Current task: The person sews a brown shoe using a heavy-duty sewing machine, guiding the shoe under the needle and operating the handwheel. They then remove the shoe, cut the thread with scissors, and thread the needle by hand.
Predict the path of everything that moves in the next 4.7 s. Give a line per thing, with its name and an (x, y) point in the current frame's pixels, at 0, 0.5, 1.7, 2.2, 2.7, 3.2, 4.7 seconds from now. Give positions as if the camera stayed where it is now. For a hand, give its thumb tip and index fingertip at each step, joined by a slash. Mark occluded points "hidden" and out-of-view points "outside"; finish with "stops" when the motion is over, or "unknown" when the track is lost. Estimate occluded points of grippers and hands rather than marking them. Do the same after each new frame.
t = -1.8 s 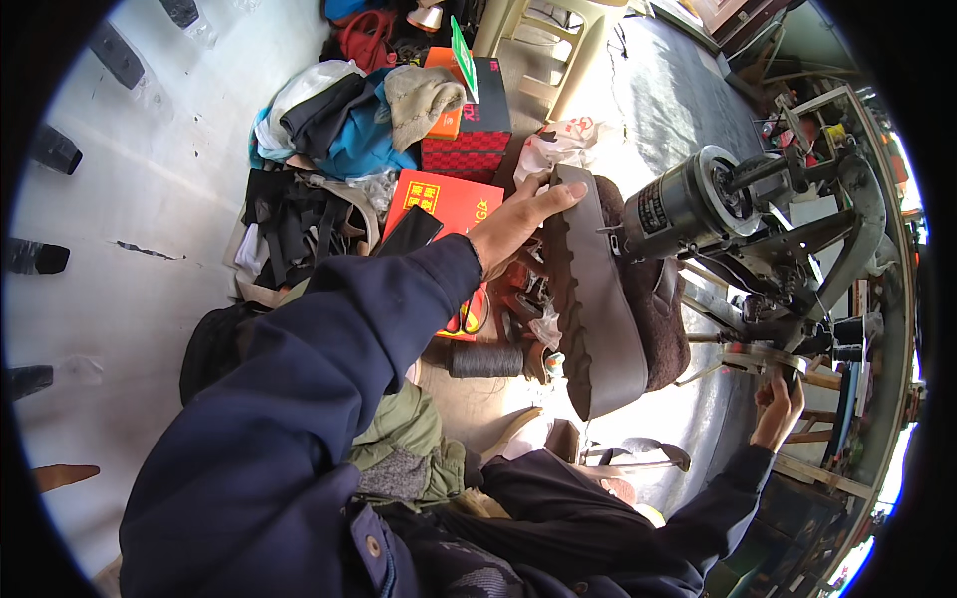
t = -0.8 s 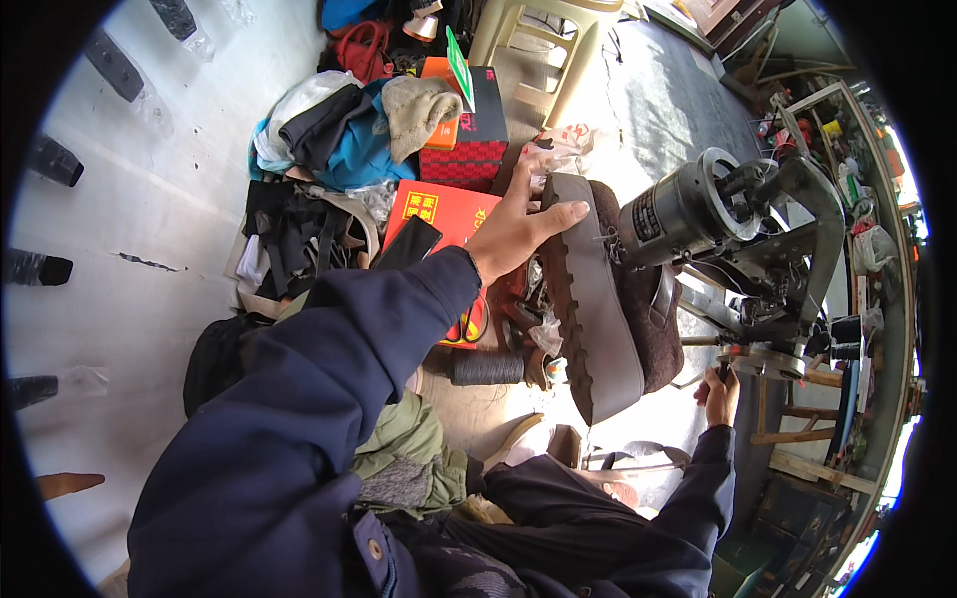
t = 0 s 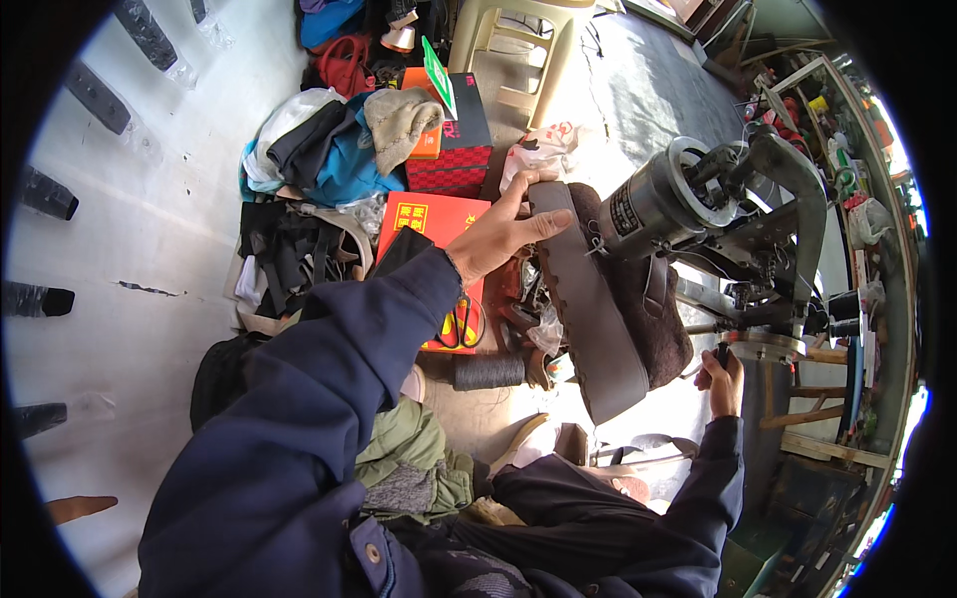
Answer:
left hand: (572, 215)/(554, 180) (554, 221)/(551, 187) (551, 235)/(549, 180) (549, 246)/(547, 183) (550, 251)/(547, 189) (581, 270)/(556, 189) (549, 280)/(539, 209)
right hand: (709, 351)/(706, 361) (746, 365)/(745, 362) (751, 358)/(749, 361) (777, 358)/(775, 355) (780, 354)/(776, 351) (700, 355)/(696, 366) (762, 362)/(765, 356)

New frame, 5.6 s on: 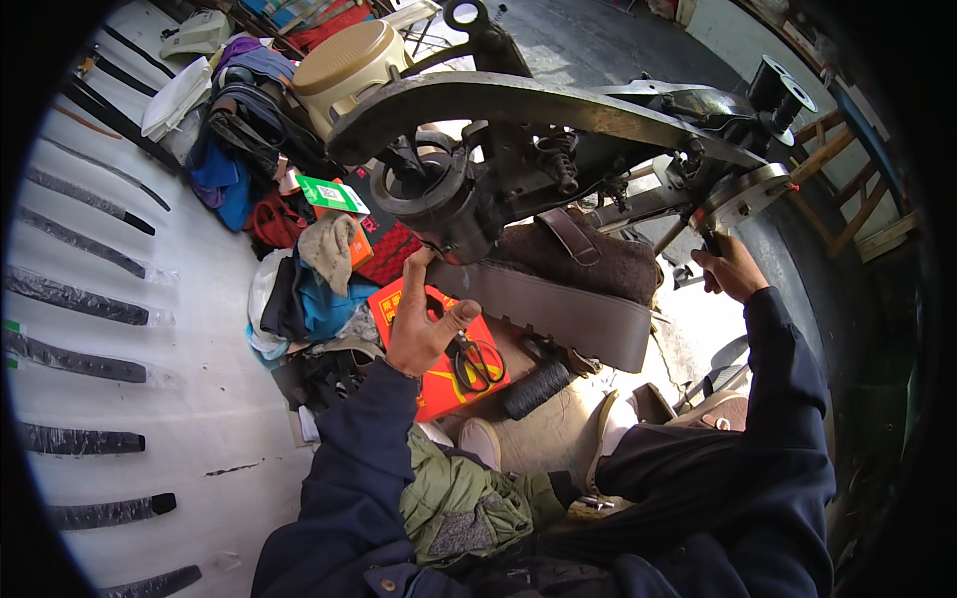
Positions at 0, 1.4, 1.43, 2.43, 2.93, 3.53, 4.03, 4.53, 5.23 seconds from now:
left hand: (477, 308)/(443, 258) (484, 311)/(449, 256) (485, 311)/(450, 256) (487, 307)/(450, 250) (490, 312)/(453, 257) (489, 309)/(450, 251) (482, 301)/(454, 249) (481, 285)/(457, 236) (472, 291)/(445, 273)
right hand: (697, 255)/(701, 244) (706, 243)/(709, 245) (721, 231)/(721, 231) (692, 247)/(696, 251) (773, 203)/(772, 198) (694, 248)/(699, 259) (653, 241)/(640, 253) (582, 277)/(582, 265) (577, 277)/(575, 271)

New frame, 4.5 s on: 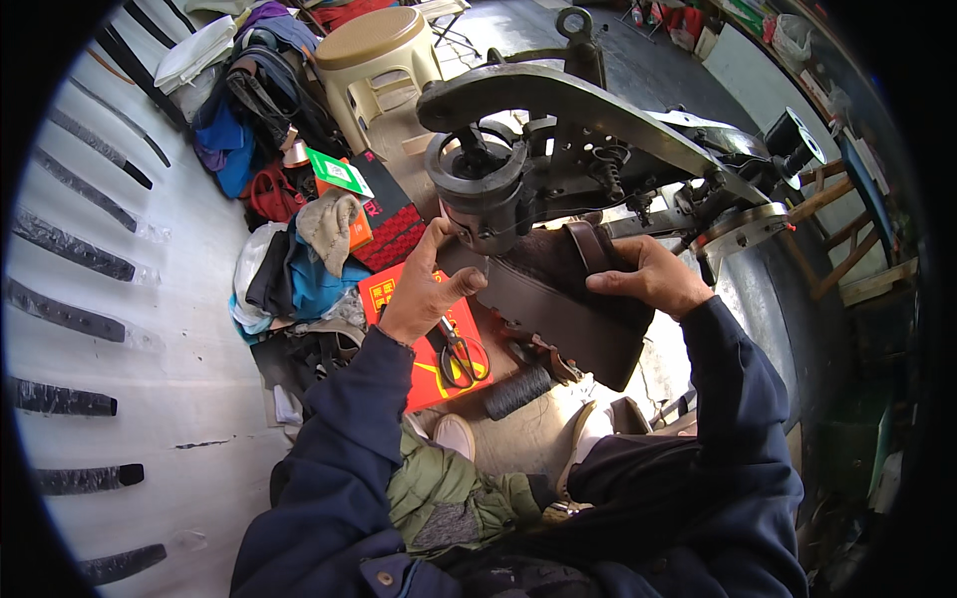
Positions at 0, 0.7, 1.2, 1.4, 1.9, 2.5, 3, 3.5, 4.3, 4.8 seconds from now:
left hand: (495, 279)/(473, 228) (482, 284)/(459, 262) (484, 273)/(452, 231) (483, 273)/(458, 236) (484, 280)/(467, 240) (479, 276)/(464, 245) (474, 275)/(462, 247) (475, 274)/(465, 233) (469, 285)/(472, 255) (465, 278)/(474, 259)
right hand: (588, 284)/(586, 273) (582, 283)/(577, 278) (639, 261)/(637, 259) (727, 261)/(734, 270) (710, 263)/(714, 264) (706, 271)/(710, 277) (756, 247)/(756, 249) (655, 268)/(640, 274) (584, 297)/(563, 282) (577, 288)/(578, 289)

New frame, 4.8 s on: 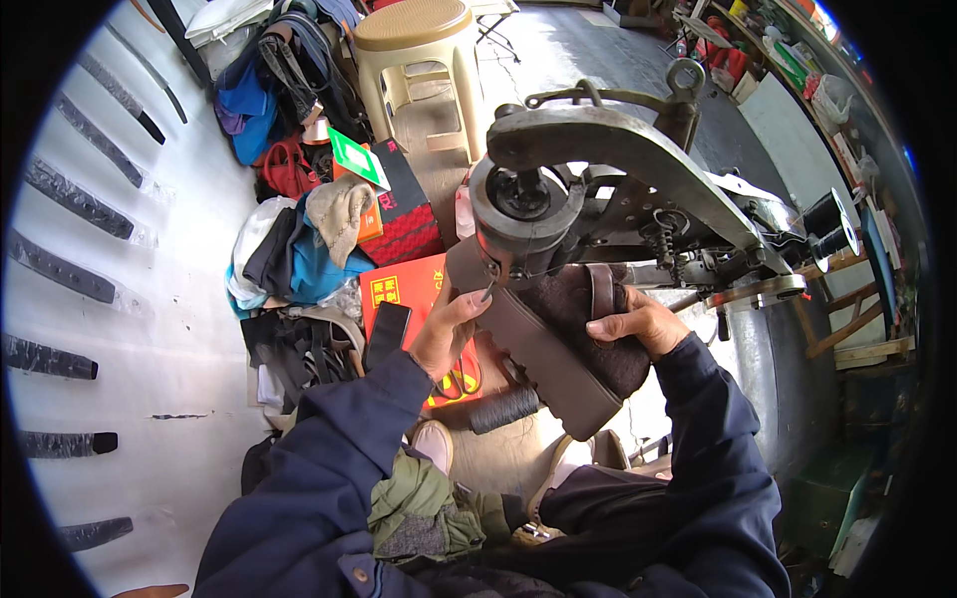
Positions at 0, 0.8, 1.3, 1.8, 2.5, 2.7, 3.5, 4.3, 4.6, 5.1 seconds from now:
left hand: (475, 295)/(486, 275) (492, 297)/(479, 264) (485, 299)/(474, 267) (481, 294)/(472, 266) (473, 290)/(469, 263) (472, 289)/(472, 265) (513, 306)/(483, 250) (481, 280)/(464, 237) (478, 279)/(469, 242) (475, 272)/(468, 246)
right hand: (588, 326)/(587, 325) (712, 315)/(712, 325) (780, 299)/(777, 296) (714, 317)/(716, 329) (748, 304)/(747, 315) (784, 296)/(781, 304) (704, 318)/(707, 332) (705, 320)/(708, 331) (786, 299)/(784, 300) (780, 294)/(779, 301)

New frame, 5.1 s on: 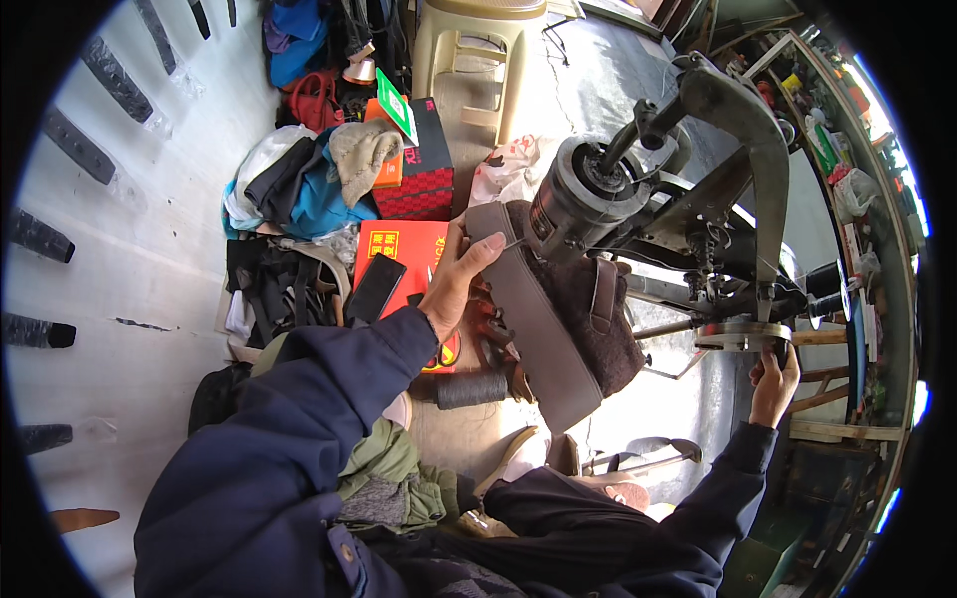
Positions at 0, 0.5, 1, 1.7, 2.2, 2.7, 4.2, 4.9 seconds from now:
left hand: (498, 242)/(490, 217) (498, 234)/(491, 215) (495, 230)/(493, 214) (490, 222)/(491, 207) (492, 217)/(489, 200) (489, 215)/(490, 211) (497, 207)/(492, 214) (493, 202)/(487, 214)
right hand: (763, 345)/(760, 351) (740, 346)/(736, 356) (712, 349)/(712, 359) (765, 346)/(763, 350) (755, 344)/(752, 351) (728, 344)/(724, 353) (730, 351)/(728, 358) (699, 350)/(698, 362)

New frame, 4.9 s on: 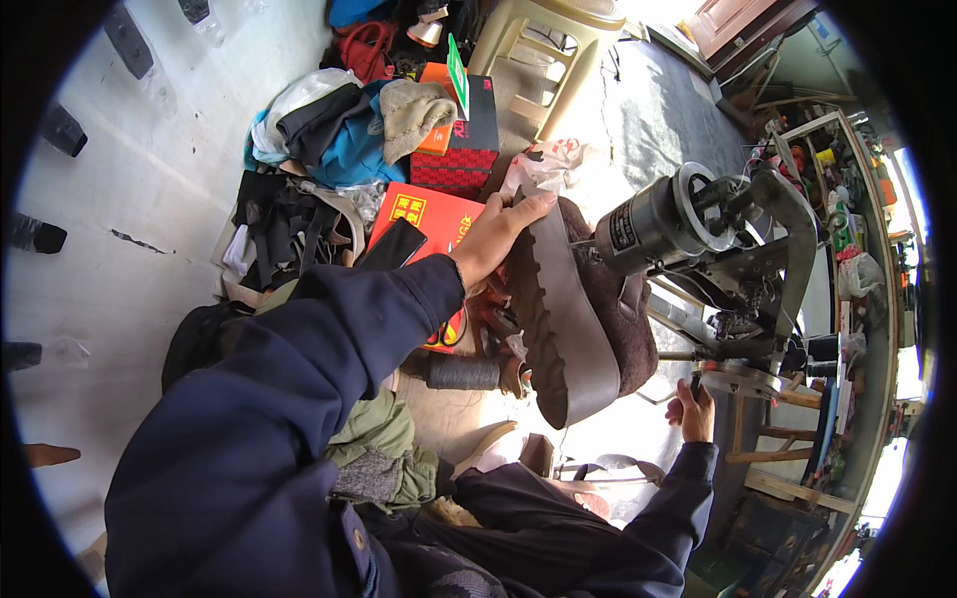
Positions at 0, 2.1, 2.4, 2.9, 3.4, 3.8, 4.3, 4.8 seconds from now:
brown platform shoe: (580, 306) (575, 302) (579, 302) (573, 297) (571, 299) (575, 293) (575, 289) (575, 286)
left hand: (549, 197)/(530, 206) (541, 203)/(527, 186) (543, 198)/(529, 189) (537, 259)/(508, 177) (544, 245)/(510, 182) (549, 244)/(516, 174) (547, 237)/(519, 169) (544, 230)/(524, 168)
right hand: (690, 382)/(685, 393) (708, 380)/(703, 387) (738, 395)/(735, 400) (752, 391)/(748, 394) (714, 381)/(710, 389) (694, 387)/(692, 397) (722, 389)/(719, 396) (747, 392)/(743, 399)

